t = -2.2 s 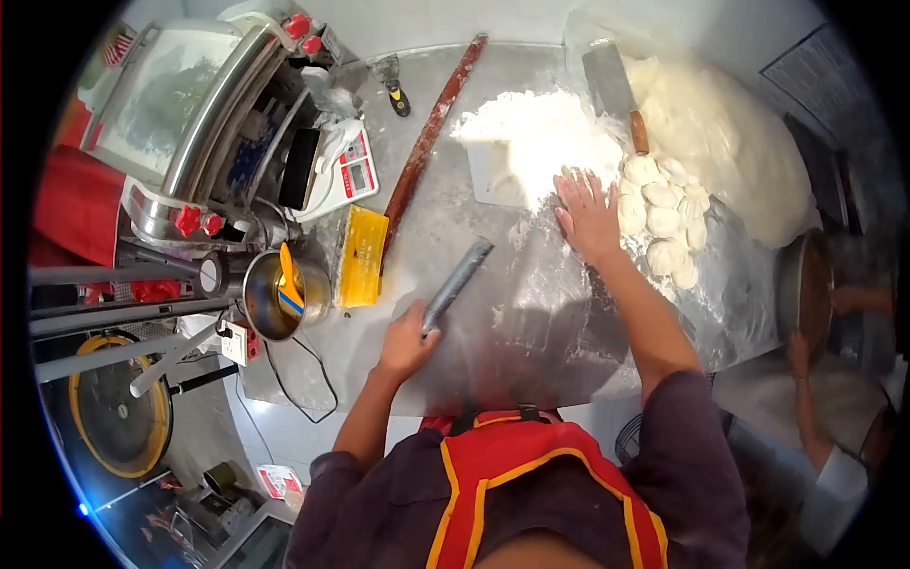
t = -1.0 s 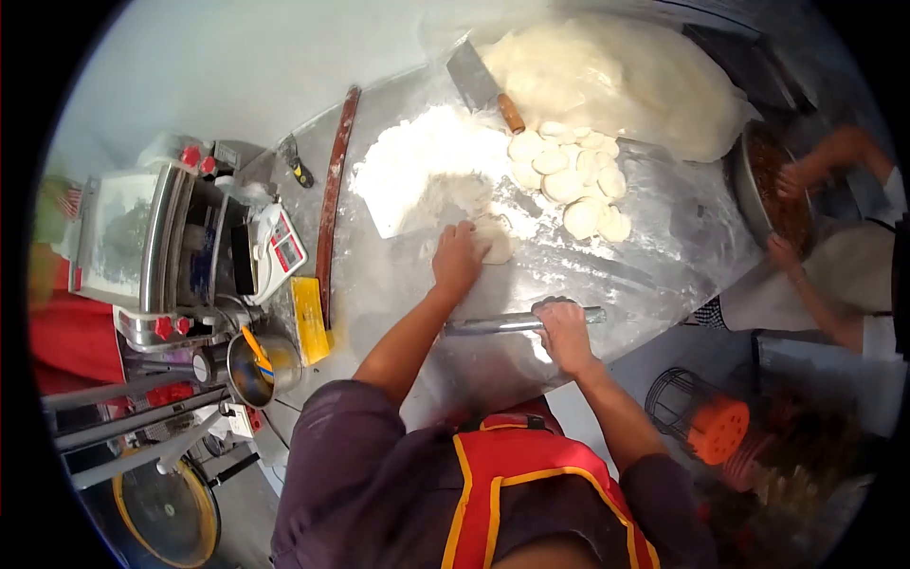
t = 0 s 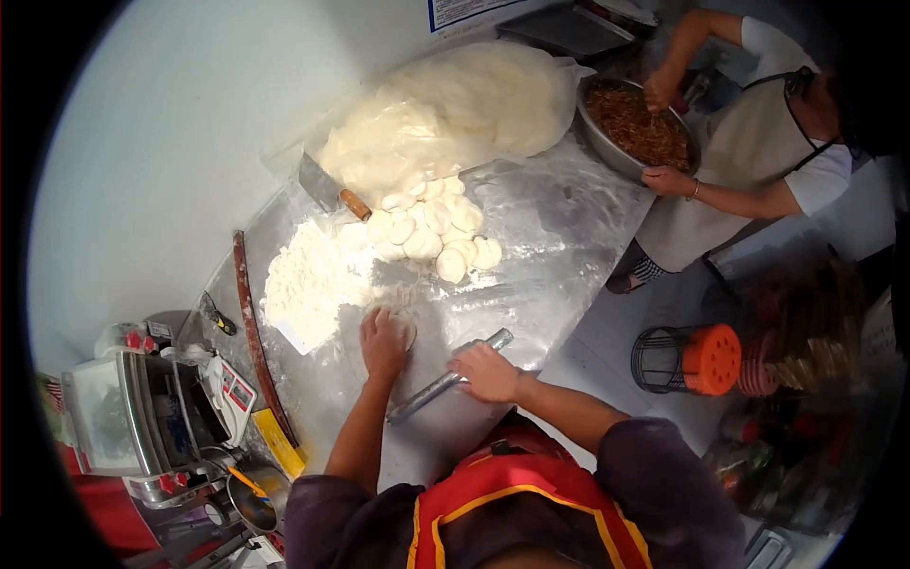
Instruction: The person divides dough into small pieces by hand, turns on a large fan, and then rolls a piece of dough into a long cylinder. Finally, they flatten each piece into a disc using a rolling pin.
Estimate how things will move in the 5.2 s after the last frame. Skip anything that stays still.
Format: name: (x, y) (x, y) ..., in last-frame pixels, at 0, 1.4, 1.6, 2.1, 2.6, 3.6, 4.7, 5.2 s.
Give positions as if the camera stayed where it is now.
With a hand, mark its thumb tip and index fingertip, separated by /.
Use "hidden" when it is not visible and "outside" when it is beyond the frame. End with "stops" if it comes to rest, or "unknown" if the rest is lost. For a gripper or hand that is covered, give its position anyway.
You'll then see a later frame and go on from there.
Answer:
metal rolling pin: (451, 377) (429, 376) (440, 393) (374, 356) (371, 362) (375, 360) (456, 400) (444, 383)
round piece of dough: (397, 330) (428, 358) (423, 381) (405, 362) (405, 362) (419, 378) (362, 398) (415, 377)
left hand: (409, 332)/(393, 310) (407, 357)/(393, 345) (393, 392)/(382, 385) (335, 340)/(308, 327) (367, 383)/(355, 376) (398, 389)/(392, 388) (355, 409)/(343, 403) (405, 381)/(399, 375)
right hand: (463, 387)/(454, 366) (456, 374)/(445, 359) (458, 391)/(446, 375) (371, 312)/(362, 282) (392, 350)/(377, 326) (400, 355)/(380, 338) (471, 401)/(455, 391) (424, 369)/(422, 340)

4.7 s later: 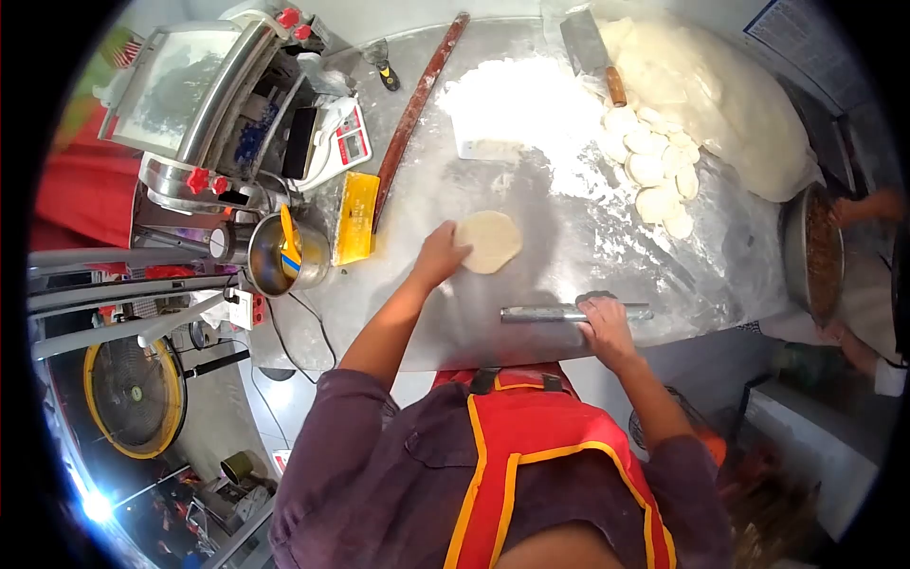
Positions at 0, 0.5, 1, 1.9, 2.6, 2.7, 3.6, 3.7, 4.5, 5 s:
metal rolling pin: (574, 313) (575, 290) (569, 299) (564, 305) (569, 257) (563, 288) (583, 305) stops
round piece of dough: (486, 240) (554, 266) (541, 270) (531, 270) (539, 263) (529, 268) (722, 232) stops
left hand: (473, 244)/(462, 230) (545, 259)/(540, 249) (530, 256)/(517, 253) (522, 244)/(515, 243) (543, 242)/(535, 234) (530, 239)/(524, 234) (673, 204)/(679, 193) (657, 210)/(669, 195) (582, 270)/(599, 250) (612, 256)/(626, 225)
right hand: (585, 325)/(583, 306) (570, 264)/(589, 240) (565, 274)/(585, 249) (559, 280)/(578, 255) (556, 217)/(579, 191) (555, 269)/(576, 237) (555, 316)/(568, 283) stops

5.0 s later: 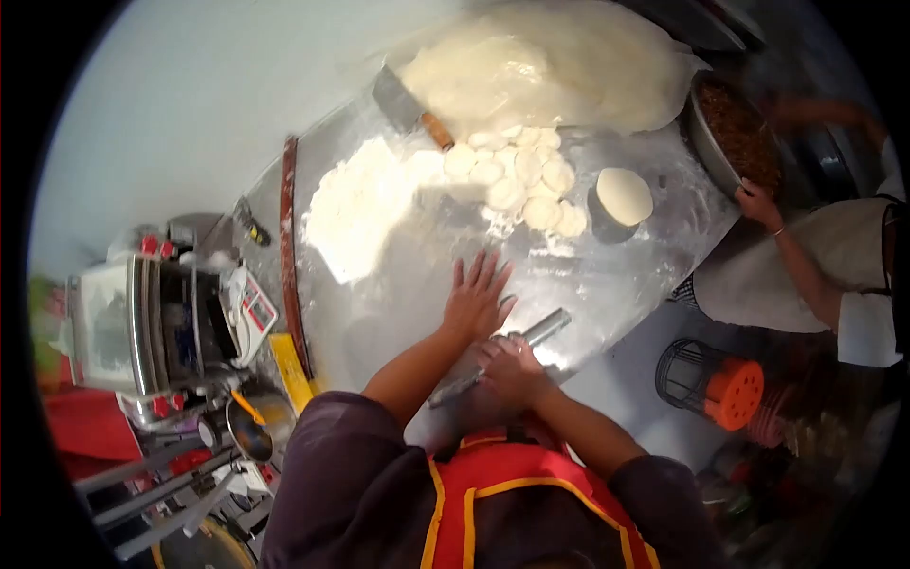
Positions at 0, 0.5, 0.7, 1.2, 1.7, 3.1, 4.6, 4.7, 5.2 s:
metal rolling pin: (499, 358) (489, 365) (463, 353) (458, 292) (465, 344) (488, 320) (486, 372) (476, 357) (472, 345)
left hand: (511, 299)/(509, 263) (445, 355)/(431, 329) (436, 357)/(413, 327) (434, 264)/(408, 231) (454, 327)/(435, 306) (462, 311)/(455, 297) (435, 323)/(429, 320) (441, 329)/(435, 327) (440, 330)/(437, 321)
right hand: (482, 380)/(478, 352) (499, 375)/(491, 353) (487, 352)/(491, 319) (477, 255)/(482, 219) (494, 354)/(491, 333) (464, 291)/(477, 263) (477, 360)/(485, 328) (467, 339)/(476, 308) (454, 322)/(463, 291)

